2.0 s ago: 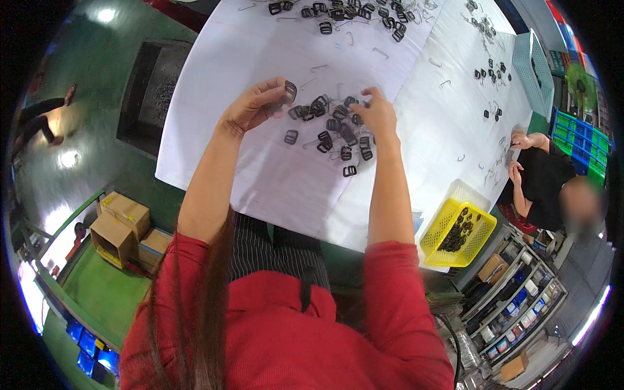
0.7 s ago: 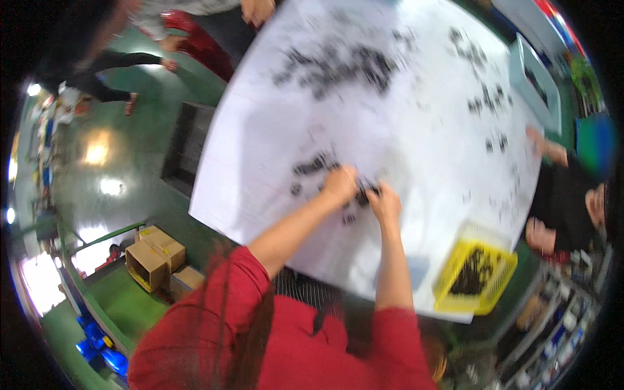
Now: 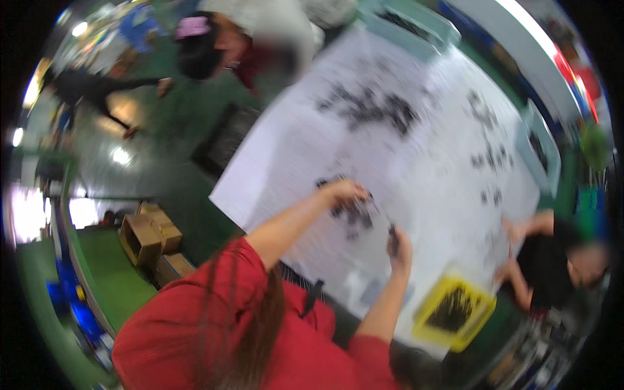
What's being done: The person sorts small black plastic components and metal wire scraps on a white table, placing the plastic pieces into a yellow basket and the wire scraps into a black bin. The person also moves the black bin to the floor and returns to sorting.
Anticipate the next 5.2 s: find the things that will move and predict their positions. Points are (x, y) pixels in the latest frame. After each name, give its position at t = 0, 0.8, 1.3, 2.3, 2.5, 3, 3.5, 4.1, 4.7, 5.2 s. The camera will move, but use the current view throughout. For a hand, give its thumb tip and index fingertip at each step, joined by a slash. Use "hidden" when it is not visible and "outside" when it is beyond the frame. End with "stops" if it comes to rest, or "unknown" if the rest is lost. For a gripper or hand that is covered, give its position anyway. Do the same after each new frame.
handful of black plastic buckles: (347, 201) (458, 295) hidden hidden hidden hidden hidden hidden hidden hidden
handful of black plastic buckles: (393, 241) (468, 313) hidden hidden hidden hidden hidden hidden hidden hidden
large handful of black plastic buckles: hidden hidden (340, 183) (325, 182) (316, 181) (310, 188) (303, 195) hidden hidden hidden
handful of black plastic buckles: hidden hidden (368, 224) (359, 207) hidden hidden hidden (372, 240) (396, 258) (370, 223)
left hand: (368, 197)/(368, 199) (458, 295)/(459, 278) (339, 186)/(343, 181) (325, 178)/(328, 176) (324, 189)/(325, 188) (321, 220)/(325, 218) (304, 200)/(308, 197) (350, 213)/(355, 203) (359, 219)/(362, 211) (350, 191)/(347, 192)
right hand: (397, 228)/(394, 233) (468, 310)/(479, 316) (364, 230)/(374, 225) (355, 211)/(363, 205) (351, 206)/(360, 201) (386, 220)/(377, 219) (324, 195)/(320, 201) (374, 240)/(376, 247) (402, 251)/(399, 249) (368, 226)/(374, 221)

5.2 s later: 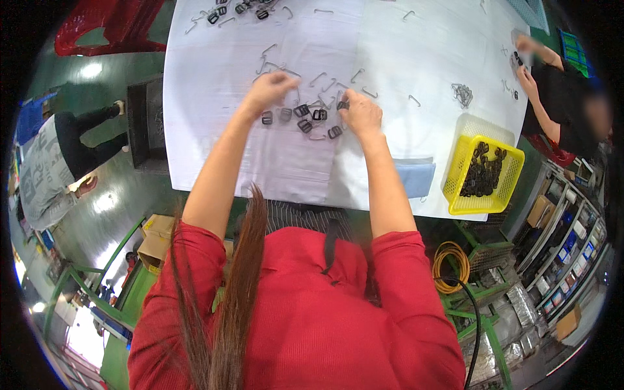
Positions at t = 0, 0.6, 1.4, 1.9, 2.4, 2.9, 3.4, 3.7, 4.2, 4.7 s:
large handful of black plastic buckles: hidden (296, 98) (255, 99) (264, 88) (274, 77) (261, 94) (250, 112) (251, 114) (271, 117) (283, 122)
handful of black plastic buckles: (343, 104) (363, 104) (292, 85) (355, 106) (345, 85) (287, 78) (287, 93) (299, 97) (333, 108) (371, 133)
left hand: (297, 83)/(294, 85) (303, 92)/(301, 96) (251, 83)/(258, 81) (282, 80)/(277, 77) (275, 67)/(280, 67) (274, 94)/(262, 93) (249, 96)/(259, 98) (247, 100)/(259, 99) (268, 101)/(279, 102) (278, 106)/(294, 107)
right hand: (344, 110)/(348, 100) (356, 104)/(365, 101) (286, 93)/(294, 84) (344, 102)/(344, 99) (329, 80)/(329, 80) (286, 82)/(292, 73) (284, 99)/(281, 90) (297, 104)/(296, 95) (328, 107)/(333, 108) (357, 113)/(354, 114)

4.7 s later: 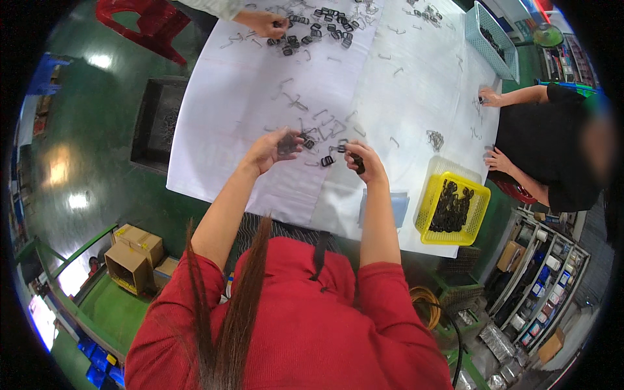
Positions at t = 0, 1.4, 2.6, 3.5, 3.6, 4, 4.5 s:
large handful of black plastic buckles: (288, 143) (254, 146) (274, 147) (301, 143) (302, 140) (331, 158) (360, 149)
handful of black plastic buckles: (358, 163) hidden (326, 141) (367, 151) (367, 147) (349, 153) hidden
left hand: (287, 129)/(298, 133) (265, 131)/(263, 138) (278, 141)/(280, 141) (305, 128)/(311, 135) (303, 123)/(310, 130) (330, 134)/(345, 135) (364, 121)/(379, 123)
right hand: (349, 145)/(346, 147) (336, 148)/(341, 148) (324, 143)/(327, 140) (375, 141)/(364, 138) (375, 139)/(365, 134) (355, 129)/(349, 133) (352, 139)/(363, 133)

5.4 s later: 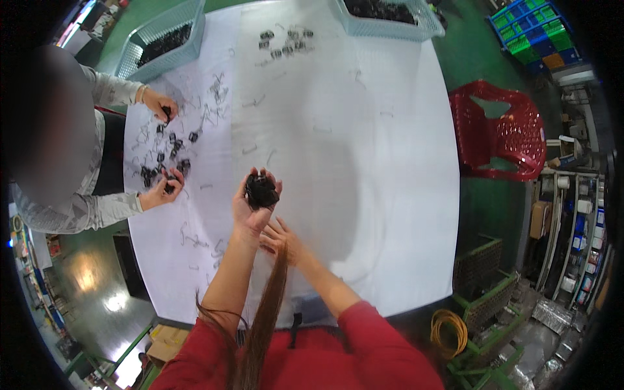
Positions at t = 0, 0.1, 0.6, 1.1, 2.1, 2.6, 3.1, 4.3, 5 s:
large handful of black plastic buckles: (260, 191) (263, 179) (337, 52) hidden hidden hidden hidden hidden hidden
small stack of black plastic buckles: hidden hidden hidden hidden hidden hidden hidden (192, 212) (191, 231)
few black plastic buckles: hidden hidden hidden hidden hidden hidden hidden (244, 193) (274, 195)
left hand: (247, 177)/(251, 170) (249, 166)/(254, 159) (326, 46)/(331, 42) (262, 105)/(254, 92) (252, 142)/(245, 126) (253, 144)/(251, 128) (254, 135)/(247, 119) (189, 207)/(187, 203) (211, 201)/(212, 199)
right hand: (270, 237)/(265, 222) (289, 223)/(289, 207) (317, 210)/(323, 192) (381, 167)/(395, 157) (223, 79)/(219, 72) (289, 53)/(288, 43) (318, 94)/(323, 83) (241, 192)/(244, 186) (270, 192)/(277, 191)

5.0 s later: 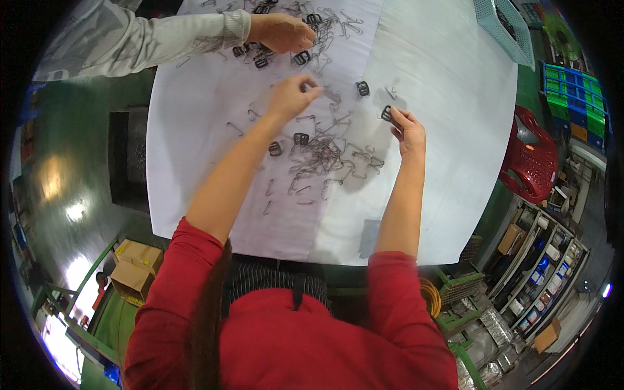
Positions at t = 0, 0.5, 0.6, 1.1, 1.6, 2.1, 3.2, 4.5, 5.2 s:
small stack of black plastic buckles: (263, 117) (252, 134) (250, 138) (249, 135) (273, 154) (282, 150) (257, 158) (174, 203) (164, 239)
few black plastic buckles: (390, 115) (364, 85) (363, 85) (340, 109) (311, 144) hidden hidden hidden hidden
pile of metal wire scraps: (325, 155) (325, 155) (325, 155) (325, 155) (325, 155) (325, 155) (325, 155) (207, 158) (128, 174)
left hand: (319, 90)/(313, 88) (276, 142)/(268, 134) (279, 151)/(271, 141) (255, 133)/(246, 130) (262, 137)/(277, 135) (275, 129)/(285, 130) (252, 134)/(261, 141) (161, 189)/(169, 192) (152, 230)/(158, 231)
right hand: (391, 110)/(392, 112) (366, 89)/(373, 89) (360, 90)/(369, 89) (341, 122)/(339, 118) (301, 155)/(304, 140) (331, 88)/(331, 79) (311, 97)/(324, 75) (238, 183)/(246, 148) (180, 178)/(172, 147)

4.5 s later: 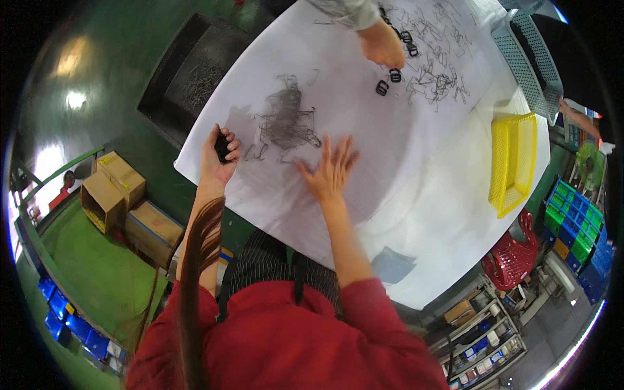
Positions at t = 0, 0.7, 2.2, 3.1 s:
small stack of black plastic buckles: (222, 147) (185, 177) (414, 161) hidden
pile of metal wire scraps: (286, 122) (184, 87) hidden hidden
left hand: (215, 125)/(223, 133) (174, 161)/(182, 165) (395, 154)/(403, 142) (358, 164)/(372, 145)
right hand: (299, 162)/(330, 136) (246, 125)/(263, 91) (426, 152)/(422, 146) (427, 120)/(446, 113)

